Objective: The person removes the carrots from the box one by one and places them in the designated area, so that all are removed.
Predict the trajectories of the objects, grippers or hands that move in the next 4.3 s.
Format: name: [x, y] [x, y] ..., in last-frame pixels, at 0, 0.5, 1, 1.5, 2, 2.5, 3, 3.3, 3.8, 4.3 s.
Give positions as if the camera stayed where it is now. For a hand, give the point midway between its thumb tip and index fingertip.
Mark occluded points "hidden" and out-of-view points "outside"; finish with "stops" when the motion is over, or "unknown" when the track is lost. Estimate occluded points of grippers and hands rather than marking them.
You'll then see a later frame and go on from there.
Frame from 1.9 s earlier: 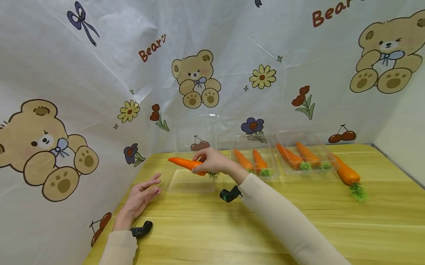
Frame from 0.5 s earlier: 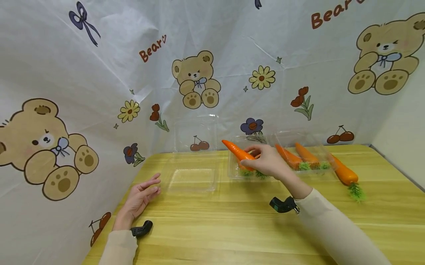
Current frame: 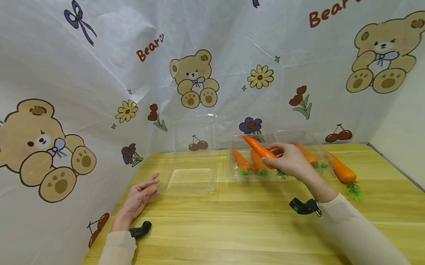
large orange toy carrot: [262, 152] [284, 151] [314, 150] [343, 150] [356, 159] [356, 165] stops
right hand: [267, 156] [290, 153] [320, 153] [350, 153] [368, 161] [370, 170] [369, 170] unknown

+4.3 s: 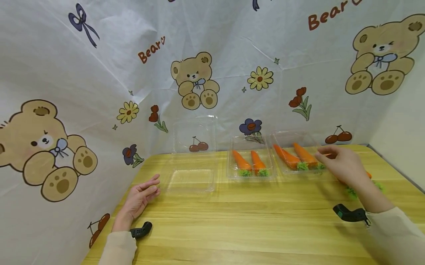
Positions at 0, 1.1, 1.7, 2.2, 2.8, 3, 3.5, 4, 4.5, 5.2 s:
clear plastic clamshell box: [193, 176] [193, 176] [192, 179] [187, 182] [180, 185] [174, 186] [163, 188] [157, 189] stops
left hand: [160, 186] [159, 187] [157, 191] [152, 194] [143, 199] [138, 201] [127, 202] [120, 204] [117, 198] [125, 192]
right hand: [320, 153] [260, 168] [223, 188] [211, 187] [203, 189] [198, 190] [187, 192] [182, 193] [182, 191] [203, 192]

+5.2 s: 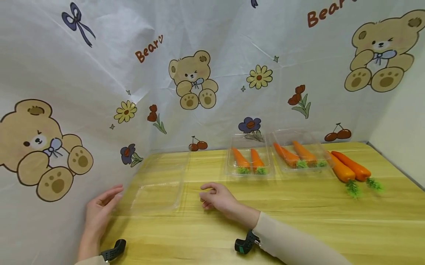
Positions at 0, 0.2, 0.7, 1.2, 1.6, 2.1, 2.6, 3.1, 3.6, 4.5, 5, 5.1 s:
clear plastic clamshell box: [250, 158] [250, 158] [250, 158] [250, 158] [250, 158] [250, 158] [249, 158] [247, 159] [243, 165] [242, 170] stops
orange toy carrot: [257, 160] [257, 160] [257, 160] [257, 160] [257, 160] [257, 160] [257, 160] [255, 161] [249, 165] [247, 168] stops
orange toy carrot: [240, 159] [240, 159] [240, 159] [240, 159] [240, 159] [240, 159] [240, 159] [238, 160] [234, 168] [234, 174] stops
left hand: [123, 192] [130, 188] [168, 176] [202, 174] [213, 170] [222, 168] [226, 168] [225, 169] [223, 168] [219, 167] [220, 171] [220, 172]
right hand: [202, 192] [211, 192] [230, 192] [242, 192] [252, 185] [256, 178] [252, 175] [251, 177] [253, 184] [260, 188] stops

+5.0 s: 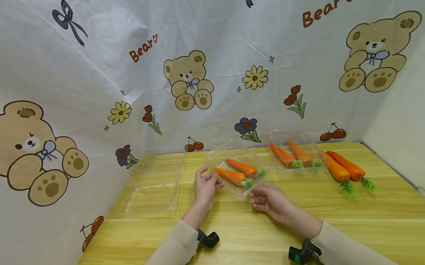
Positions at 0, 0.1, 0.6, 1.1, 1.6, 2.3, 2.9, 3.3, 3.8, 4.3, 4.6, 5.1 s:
orange toy carrot: [242, 167] [242, 168] [241, 168] [239, 169] [239, 170] [234, 171] stops
orange toy carrot: [230, 176] [230, 177] [230, 178] [232, 180] [237, 182] stops
left hand: [216, 172] [216, 172] [216, 175] [210, 176] [211, 180] [213, 185] [211, 186] stops
right hand: [255, 190] [254, 191] [252, 194] [261, 192] [272, 189] [271, 182] [277, 180] [273, 193] [273, 192] [273, 191] [274, 189] [273, 187]

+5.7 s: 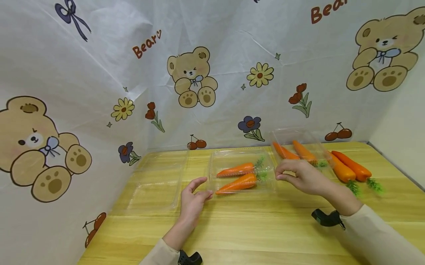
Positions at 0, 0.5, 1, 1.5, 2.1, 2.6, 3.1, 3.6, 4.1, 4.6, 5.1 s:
right hand: [280, 180] [281, 170] [279, 148] [274, 129] [270, 126] [269, 133] [266, 137] [252, 146] [245, 160] [243, 167] [244, 173]

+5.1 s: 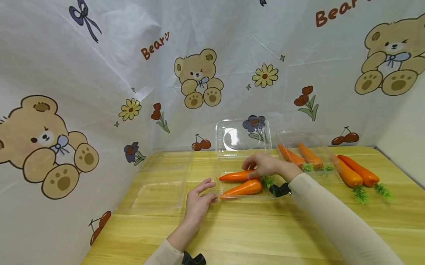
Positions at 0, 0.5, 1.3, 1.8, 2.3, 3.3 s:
orange toy carrot: [240, 176] [240, 176] [238, 171] [245, 166] [259, 159] [313, 149]
right hand: [248, 175] [248, 177] [247, 174] [254, 167] [267, 163] [320, 151]

